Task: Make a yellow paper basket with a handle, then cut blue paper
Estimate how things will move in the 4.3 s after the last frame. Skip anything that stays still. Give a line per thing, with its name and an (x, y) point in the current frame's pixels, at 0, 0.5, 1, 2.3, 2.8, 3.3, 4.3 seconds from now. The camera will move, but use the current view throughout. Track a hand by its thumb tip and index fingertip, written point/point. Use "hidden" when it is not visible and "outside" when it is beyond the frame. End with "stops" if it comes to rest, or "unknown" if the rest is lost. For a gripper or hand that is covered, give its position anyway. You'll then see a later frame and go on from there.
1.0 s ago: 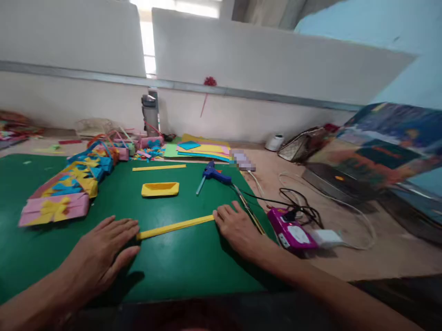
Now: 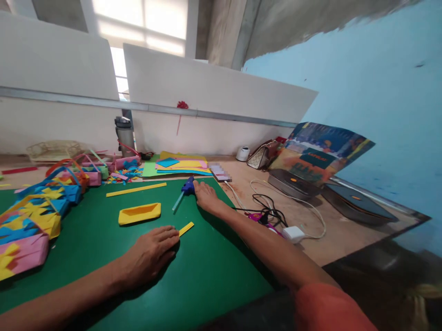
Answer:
folded yellow paper strip: (173, 237) (167, 237) (170, 230) (173, 227) (173, 227) (172, 228) (169, 228)
blue hot glue gun: (189, 187) (208, 192) (206, 220) (197, 218) (201, 213) (200, 215) (186, 225)
left hand: (175, 250)/(184, 243) (169, 239)/(170, 236) (167, 231)/(167, 235) (169, 228)/(167, 233) (169, 228)/(170, 230) (167, 229)/(171, 229) (164, 229)/(173, 219)
right hand: (197, 196)/(194, 185) (203, 204)/(207, 212) (209, 238)/(202, 230) (202, 236)/(208, 230) (205, 228)/(211, 225) (204, 233)/(215, 228) (194, 247)/(200, 242)

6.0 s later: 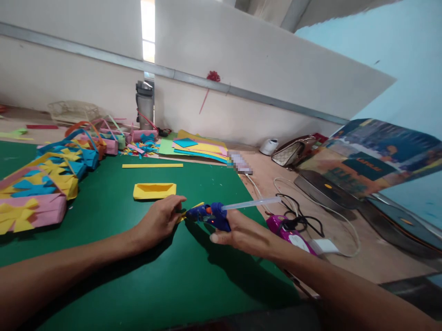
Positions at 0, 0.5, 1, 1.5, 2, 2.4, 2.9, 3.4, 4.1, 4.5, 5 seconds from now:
folded yellow paper strip: (181, 219) (170, 226) (173, 224) (185, 220) (206, 210) (213, 209) (214, 207) (213, 208) (204, 220) stops
blue hot glue gun: (210, 215) (199, 221) (212, 217) (243, 194) (235, 200) (235, 200) (236, 199) (239, 190) (224, 188) stops
left hand: (179, 211)/(187, 203) (174, 196)/(182, 193) (175, 200)/(183, 194) (181, 209)/(187, 210) (187, 214)/(195, 211) (195, 219)/(202, 207) (203, 217)/(206, 205) (209, 214)/(205, 215) (195, 232)/(198, 215) (199, 243)/(209, 213) (173, 265)/(191, 225)
right hand: (213, 239)/(214, 232) (203, 247)/(199, 236) (216, 238)/(214, 232) (237, 204)/(232, 200) (232, 206)/(221, 206) (233, 203)/(223, 205) (232, 203)/(224, 207) (230, 187)/(227, 195) (216, 184)/(213, 192) (215, 188)/(212, 194) (214, 190)/(210, 194)

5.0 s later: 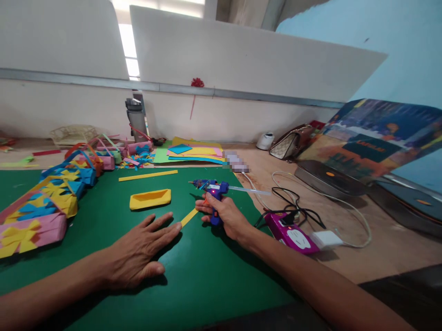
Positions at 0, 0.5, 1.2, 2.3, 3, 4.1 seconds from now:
folded yellow paper strip: (181, 224) (181, 224) (181, 224) (163, 245) (165, 244) (175, 228)
blue hot glue gun: (213, 191) (214, 191) (212, 192) (228, 186) (229, 187) (215, 228)
left hand: (167, 271)/(183, 229) (173, 249)/(190, 224) (186, 241)/(201, 214) (182, 218)/(183, 214) (187, 212)/(186, 207) (169, 241)/(164, 240)
right hand: (204, 192)/(201, 197) (204, 192)/(202, 197) (202, 195)/(201, 197) (216, 186)/(212, 188) (218, 188)/(213, 190) (214, 246)/(217, 253)

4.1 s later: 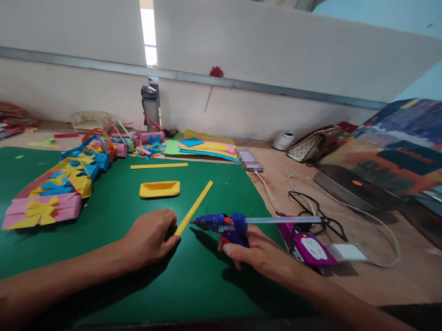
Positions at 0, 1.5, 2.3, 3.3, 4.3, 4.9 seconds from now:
folded yellow paper strip: (185, 222) (187, 212) (190, 206) (194, 206) (187, 202) (187, 202)
blue hot glue gun: (225, 226) (216, 218) (210, 215) (205, 220) (198, 227) (204, 218)
left hand: (177, 233)/(171, 231) (179, 228)/(177, 227) (181, 220)/(177, 221) (173, 218)/(175, 222) (171, 217)/(174, 216) (174, 216)/(175, 216)
right hand: (222, 245)/(225, 252) (213, 232)/(220, 243) (208, 229)/(214, 244) (203, 234)/(214, 244) (197, 244)/(215, 256) (202, 234)/(214, 237)

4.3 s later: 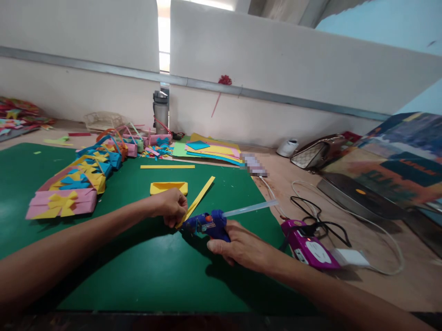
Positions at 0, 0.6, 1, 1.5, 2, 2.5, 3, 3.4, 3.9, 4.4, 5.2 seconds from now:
folded yellow paper strip: (195, 202) (196, 203) (196, 202) (196, 203) (196, 203) (195, 202) (197, 203) (198, 203) (197, 204) (201, 194) (196, 204)
blue hot glue gun: (209, 225) (214, 217) (218, 209) (221, 201) (216, 212) (210, 228) (250, 181) (238, 183) (236, 190) (245, 193) (245, 193)
left hand: (180, 216)/(183, 215) (183, 215)/(184, 215) (183, 214)/(184, 215) (183, 214)/(184, 215) (182, 214)/(185, 215) (182, 214)/(185, 214) (189, 214)/(184, 218) (191, 208)/(190, 212) (187, 206)/(192, 208) (197, 218)/(203, 205) (190, 219)/(202, 206)
right hand: (208, 241)/(224, 254) (212, 232)/(222, 236) (216, 222)/(228, 231) (217, 213)/(232, 227) (215, 226)/(227, 232) (210, 247)/(226, 253) (241, 193)/(249, 199) (245, 192)/(239, 177) (253, 195)/(240, 186) (217, 201)/(204, 192) (210, 200)/(201, 197)

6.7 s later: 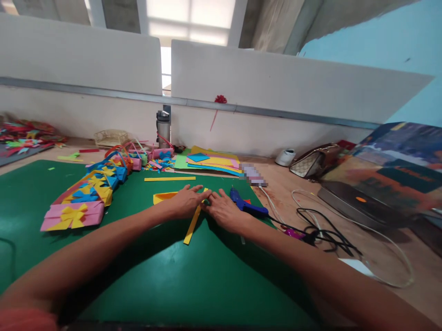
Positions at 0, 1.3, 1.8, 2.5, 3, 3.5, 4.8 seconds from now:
folded yellow paper strip: (196, 215) (196, 216) (197, 213) (188, 179) (138, 170) stops
flat yellow paper strip: (170, 178) (170, 178) (170, 178) (170, 178) (170, 178) (163, 175) (187, 177)
yellow paper basket: (167, 197) (167, 197) (167, 197) (167, 197) (173, 193) (170, 192) (171, 187)
left hand: (192, 205)/(210, 194) (192, 206)/(205, 201) (195, 209)/(209, 197) (175, 185)/(184, 175) (176, 201)/(174, 199) (174, 195)/(173, 196) (170, 192)/(173, 186)
right hand: (209, 210)/(201, 206) (194, 256)/(187, 251) (193, 238)/(193, 238) (205, 190)/(200, 191) (154, 161)/(157, 166) (178, 177)/(179, 173) (211, 180)/(207, 181)

